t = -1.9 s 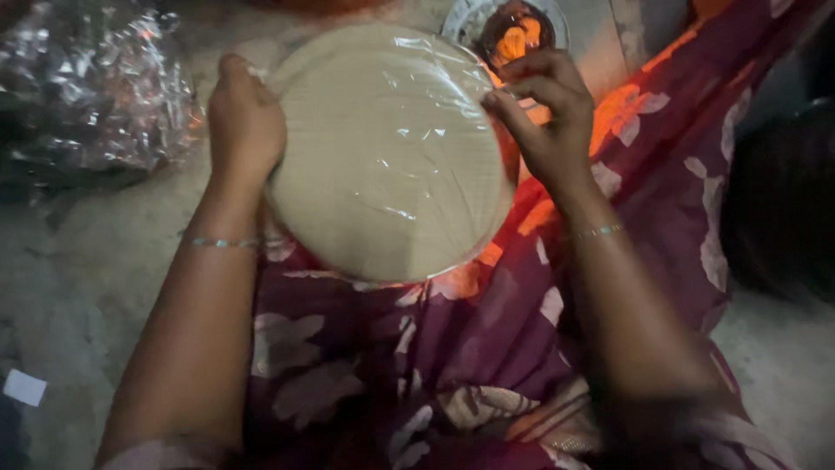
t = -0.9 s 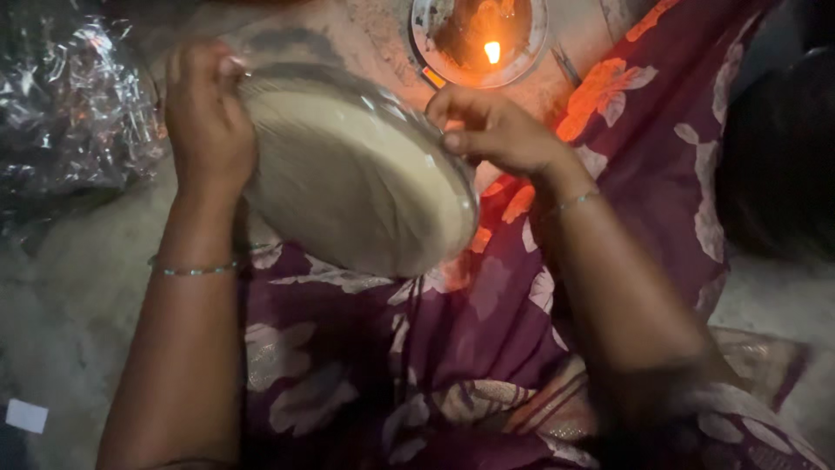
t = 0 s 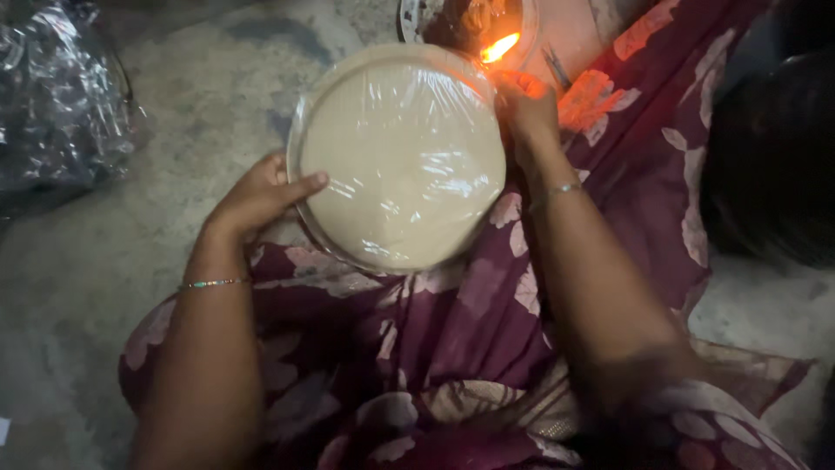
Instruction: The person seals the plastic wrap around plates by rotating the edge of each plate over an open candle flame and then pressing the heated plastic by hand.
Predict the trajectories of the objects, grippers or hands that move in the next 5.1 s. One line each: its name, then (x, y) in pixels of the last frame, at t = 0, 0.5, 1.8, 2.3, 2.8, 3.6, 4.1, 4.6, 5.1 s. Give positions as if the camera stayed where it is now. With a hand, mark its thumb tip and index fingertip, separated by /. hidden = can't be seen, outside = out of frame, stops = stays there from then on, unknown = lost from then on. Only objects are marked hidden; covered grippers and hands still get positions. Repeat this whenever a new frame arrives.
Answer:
plastic-wrapped green paper plates: (397, 159) (369, 138) hidden hidden hidden hidden hidden hidden hidden
plastic-wrapped green paper plates: hidden hidden hidden hidden hidden (286, 115) (302, 138) (293, 192) (296, 44)
left hand: (311, 157)/(306, 156) (280, 131)/(243, 90) (542, 223)/(575, 165) outside unknown
right hand: (499, 73)/(490, 86) (489, 94)/(490, 82) (736, 160)/(756, 137) (383, 246)/(363, 224) (352, 226)/(332, 181) (433, 183)/(444, 180) (388, 199)/(400, 197) (466, 156)/(454, 148) (427, 128)/(424, 138)

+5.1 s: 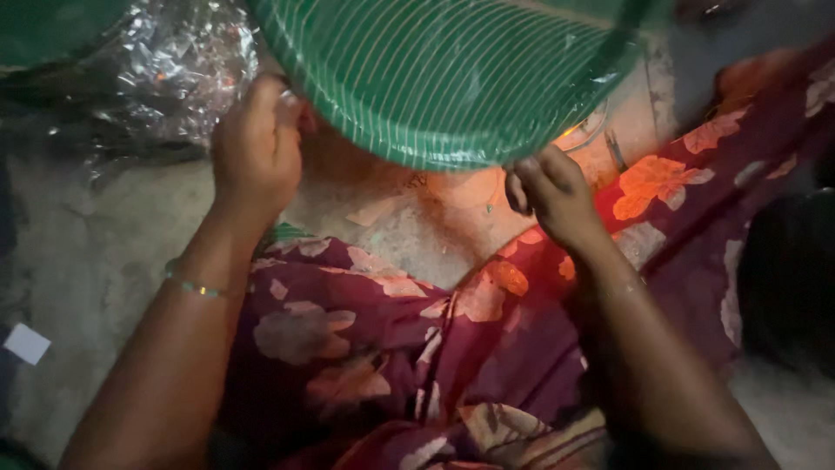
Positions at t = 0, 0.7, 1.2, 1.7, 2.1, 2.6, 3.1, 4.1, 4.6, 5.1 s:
plastic-wrapped green paper plates: (450, 63) (467, 199) (464, 186) (464, 231) (467, 246) (520, 257) (494, 237) (479, 209) (443, 199) (390, 168)
left hand: (297, 93)/(300, 92) (434, 99)/(429, 93) (426, 81)/(425, 73) (427, 165)/(428, 156) (436, 195)/(447, 183) (454, 186)/(461, 170) (448, 183)/(445, 168) (382, 180)/(399, 186) (378, 177)/(349, 158) (373, 238)/(341, 183)
right hand: (523, 158)/(517, 166) (569, 154)/(571, 148) (577, 148)/(591, 135) (564, 183)/(551, 156) (524, 291)/(516, 255) (430, 307)/(420, 272) (499, 351)/(489, 306) (591, 143)/(593, 140) (561, 166)/(559, 165) (553, 177)/(544, 165)

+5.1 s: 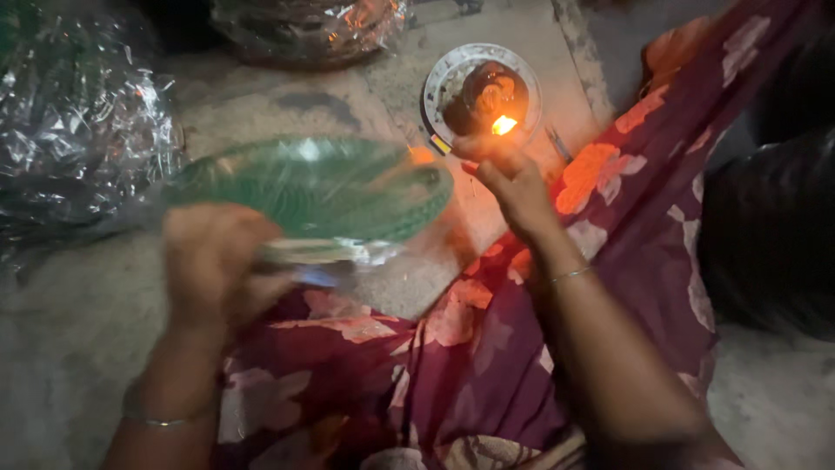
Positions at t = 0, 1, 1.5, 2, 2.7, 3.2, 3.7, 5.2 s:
plastic-wrapped green paper plates: (311, 196) (379, 261) (382, 231) (409, 208) (389, 249) (420, 214) (399, 199) outside
left hand: (309, 269)/(259, 222) (215, 173)/(221, 171) (253, 152)/(255, 151) (323, 142)/(319, 141) (408, 154)/(401, 144) (344, 215)/(340, 211) (328, 183)/(289, 134) (426, 342)/(423, 336)
right hand: (475, 172)/(467, 161) (549, 105)/(531, 126) (475, 150)/(476, 144) (508, 146)/(520, 145) (426, 177)/(419, 165) (510, 145)/(502, 150) (506, 158)/(494, 153) outside

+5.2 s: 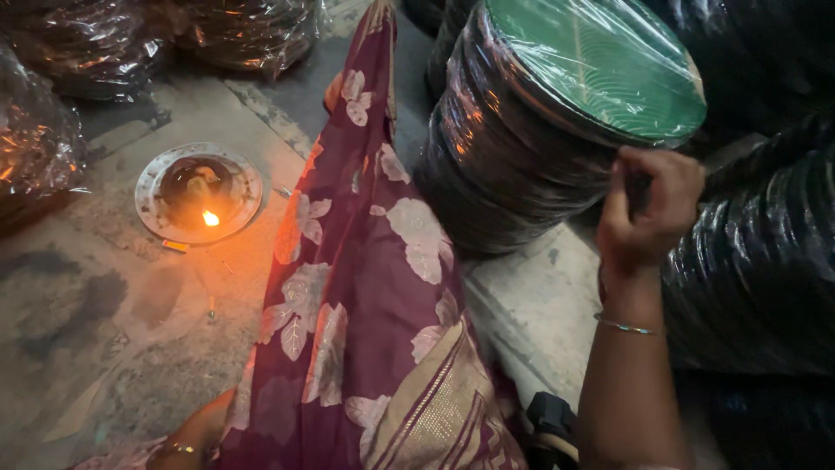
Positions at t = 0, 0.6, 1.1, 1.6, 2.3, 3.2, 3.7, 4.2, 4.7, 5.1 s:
left hand: (287, 425)/(286, 421) (262, 436)/(264, 426) (272, 430)/(275, 415) (98, 428)/(75, 402) outside outside outside outside outside outside
right hand: (619, 167)/(623, 165) (615, 167)/(633, 157) (513, 183)/(522, 170) (250, 379)/(218, 366) (74, 469)/(41, 468) (66, 254)/(68, 251) (200, 330)/(209, 303) (165, 343)/(189, 349) (108, 287)/(106, 294) (154, 267)/(160, 271)

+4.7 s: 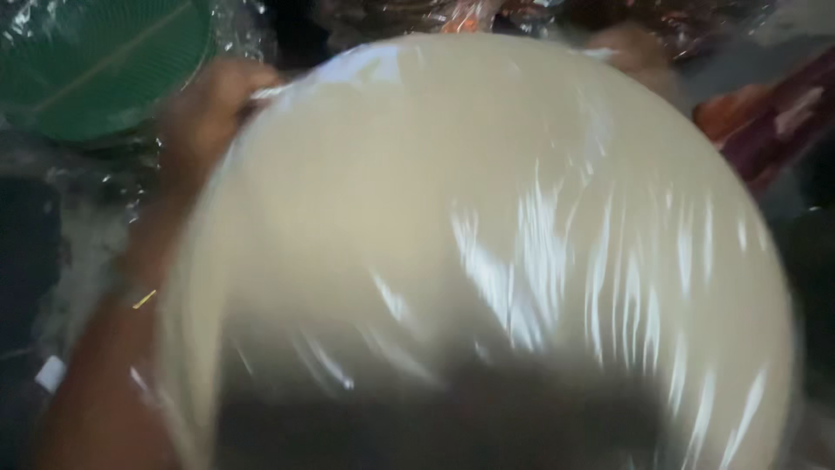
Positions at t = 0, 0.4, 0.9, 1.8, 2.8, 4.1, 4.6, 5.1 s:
plastic-wrapped green paper plates: (476, 274) (419, 204) (451, 218) (451, 225) (448, 211) (405, 188) (441, 252) (434, 217)
left hand: (279, 125)/(279, 113) (328, 122)/(328, 116) (424, 126)/(419, 125) (397, 129)/(397, 131) (393, 208)/(371, 189) (335, 260)/(335, 254) (315, 123)/(323, 123) (349, 135)/(348, 135)
right hand: (511, 161)/(499, 165) (532, 165)/(527, 170) (544, 176)/(551, 172) (454, 165)/(456, 144) (550, 170)/(550, 176) (491, 269)/(491, 270) (558, 144)/(546, 149) (530, 164)/(532, 162)

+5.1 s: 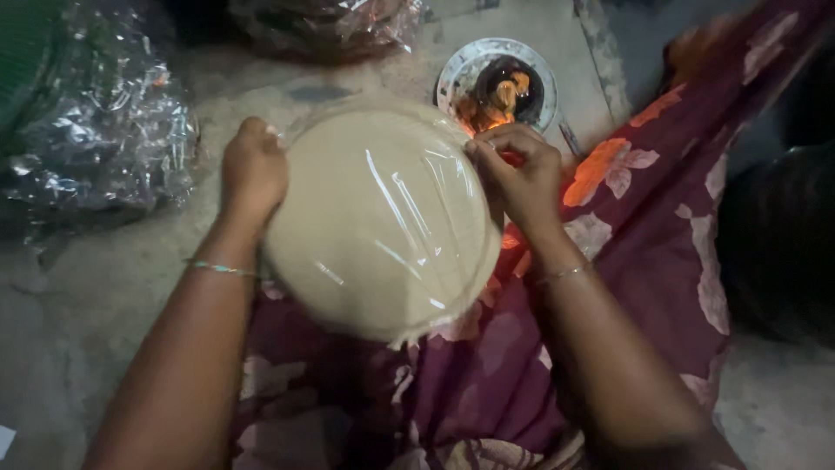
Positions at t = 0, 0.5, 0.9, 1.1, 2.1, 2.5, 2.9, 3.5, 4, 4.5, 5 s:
plastic-wrapped green paper plates: (381, 219) (409, 205) (380, 218) (395, 256) (400, 184) (561, 134) outside hidden hidden hidden hidden
plastic-wrapped green paper plates: (26, 72) (26, 72) (26, 72) (26, 72) (26, 72) (26, 72) (26, 72) (26, 72) (26, 72) outside (156, 253)
left hand: (271, 135)/(271, 135) (328, 133)/(321, 134) (308, 127)/(315, 119) (412, 174)/(412, 160) (329, 181)/(302, 155) (503, 205)/(500, 161) outside (467, 151)/(479, 92) (51, 163)/outside outside outside
right hand: (477, 153)/(480, 149) (507, 142)/(524, 138) (457, 172)/(445, 170) (447, 178)/(429, 163) (514, 142)/(512, 136) (700, 284)/(728, 251) outside (761, 252)/(774, 258) (498, 267)/(465, 242) (501, 263)/(476, 234) (406, 145)/(387, 114)

